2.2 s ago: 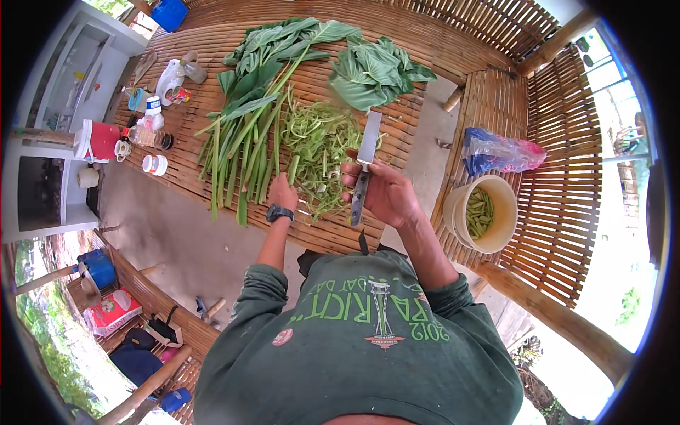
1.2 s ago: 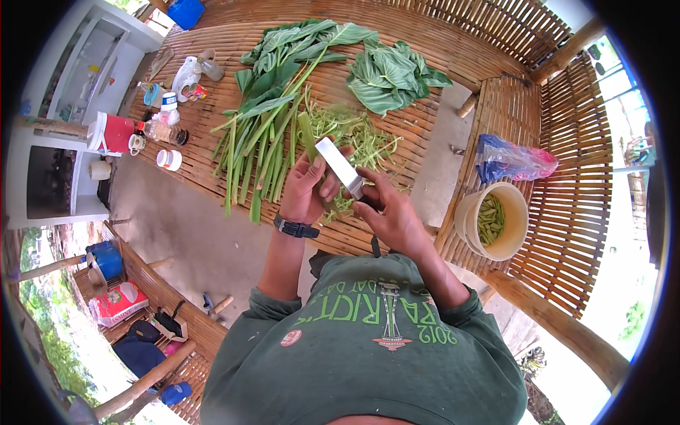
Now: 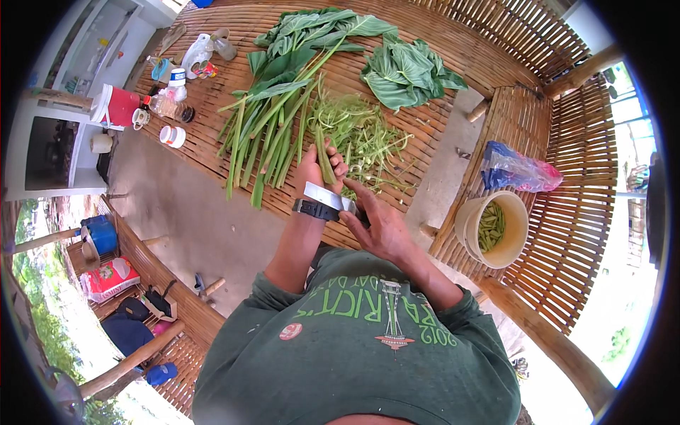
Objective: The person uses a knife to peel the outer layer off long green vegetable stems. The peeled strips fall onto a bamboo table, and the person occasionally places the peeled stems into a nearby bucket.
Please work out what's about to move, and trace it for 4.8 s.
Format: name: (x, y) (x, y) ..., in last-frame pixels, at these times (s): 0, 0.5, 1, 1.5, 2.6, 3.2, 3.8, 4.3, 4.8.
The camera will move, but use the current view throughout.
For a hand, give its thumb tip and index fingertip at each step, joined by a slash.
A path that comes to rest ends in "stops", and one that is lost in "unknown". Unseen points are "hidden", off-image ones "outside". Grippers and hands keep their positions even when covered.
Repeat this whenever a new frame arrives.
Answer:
kitchen knife with black handle: (340, 204) (353, 178) (371, 151) (333, 194) (336, 194) (406, 131) (334, 195) (379, 148) (401, 129)
left hand: (310, 142)/(329, 139) (319, 141)/(335, 138) (308, 153)/(326, 153) (316, 146)/(332, 145) (319, 149)/(330, 148) (325, 153)/(337, 153) (320, 147)/(337, 149) (331, 148)/(347, 153) (325, 155)/(346, 152)
right hand: (344, 217)/(351, 179) (366, 188)/(359, 169) (380, 162)/(386, 140) (342, 208)/(338, 177) (344, 207)/(339, 176) (407, 143)/(404, 125) (344, 207)/(340, 172) (385, 156)/(379, 144) (405, 136)/(405, 118)

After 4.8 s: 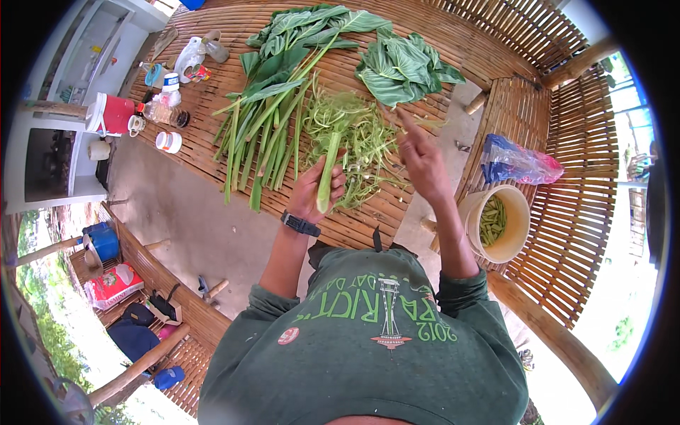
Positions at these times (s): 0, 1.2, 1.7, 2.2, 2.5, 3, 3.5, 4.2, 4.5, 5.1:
kitchen knife with black handle: (397, 127) (341, 204) (341, 183) (346, 158) (381, 156) (345, 179) (347, 178) (382, 180) (459, 184) (455, 196)
short thick green stem: (328, 172) (325, 162) (331, 170) (336, 183) (325, 185) (330, 162) (337, 165) (346, 182) (451, 182) hidden
long slender green stem: (297, 138) (297, 138) (297, 138) (297, 138) (297, 138) (297, 138) (297, 138) (297, 138) (297, 138) (322, 117)
left hand: (321, 157)/(343, 152) (313, 149)/(325, 156) (317, 155)/(329, 157) (326, 164)/(336, 165) (316, 172)/(329, 174) (328, 180)/(326, 176) (326, 183)/(323, 174) (343, 188)/(343, 175) (326, 167)/(314, 152) (308, 171)/(301, 163)
right hand: (402, 135)/(402, 117) (348, 216)/(344, 189) (347, 196)/(345, 170) (353, 170)/(353, 147) (380, 162)/(387, 160) (354, 188)/(353, 180) (346, 187)/(348, 177) (372, 177)/(368, 186) (451, 178)/(452, 182) (451, 193)/(454, 190)

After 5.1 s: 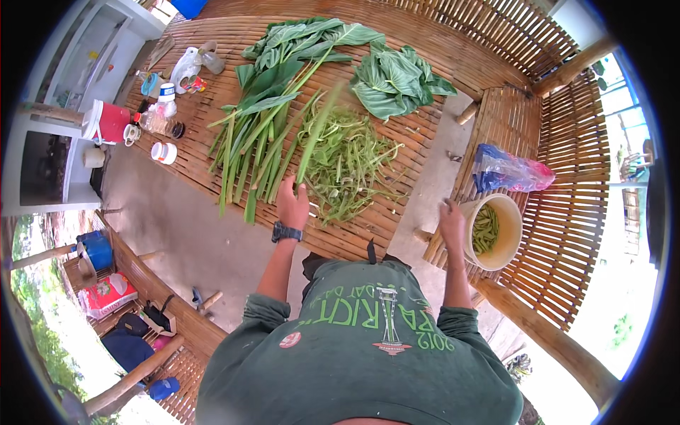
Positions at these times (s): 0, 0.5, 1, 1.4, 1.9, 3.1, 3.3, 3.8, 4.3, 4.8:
kitchen knife with black handle: (448, 206) (415, 187) (353, 157) (339, 172) (385, 169) (326, 215) (325, 214) (413, 134) (324, 213) (402, 143)
long slender green stem: (317, 132) (314, 164) (329, 171) (327, 181) (283, 170) (308, 165) (305, 165) (305, 183) (311, 174) (317, 178)
left hand: (303, 183)/(296, 176) (309, 185)/(301, 179) (321, 184)/(317, 173) (314, 183)/(314, 169) (275, 178)/(270, 167) (299, 155)/(316, 160) (297, 155)/(311, 164) (298, 171)/(308, 173) (303, 163)/(317, 162) (309, 169)/(320, 169)
right hand: (445, 204)/(447, 200) (348, 209)/(352, 209) (363, 167)/(350, 159) (348, 180)/(332, 170) (389, 160)/(380, 179) (336, 227)/(331, 197) (335, 225)/(326, 199) (405, 149)/(406, 125) (334, 223)/(330, 189) (403, 154)/(401, 134)

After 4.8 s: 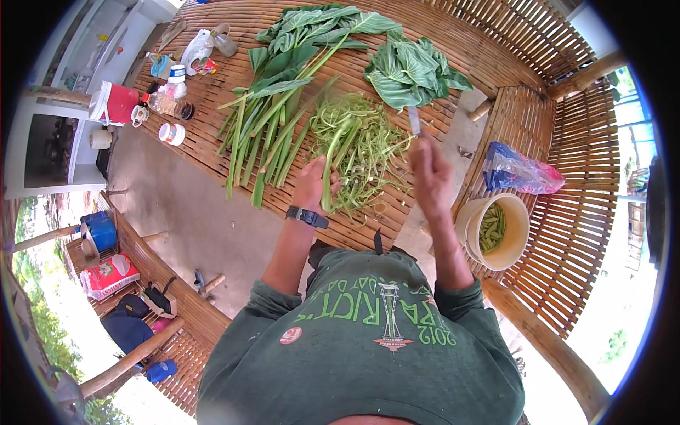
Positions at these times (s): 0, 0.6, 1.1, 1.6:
kitchen knife with black handle: (416, 134) (334, 198) (379, 146) (451, 105)
left hand: (320, 156)/(331, 156) (315, 147)/(329, 149) (327, 148)/(341, 147) (316, 167)/(329, 164)
right hand: (417, 145)/(416, 126) (343, 207)/(340, 174) (390, 153)/(383, 140) (454, 111)/(437, 115)

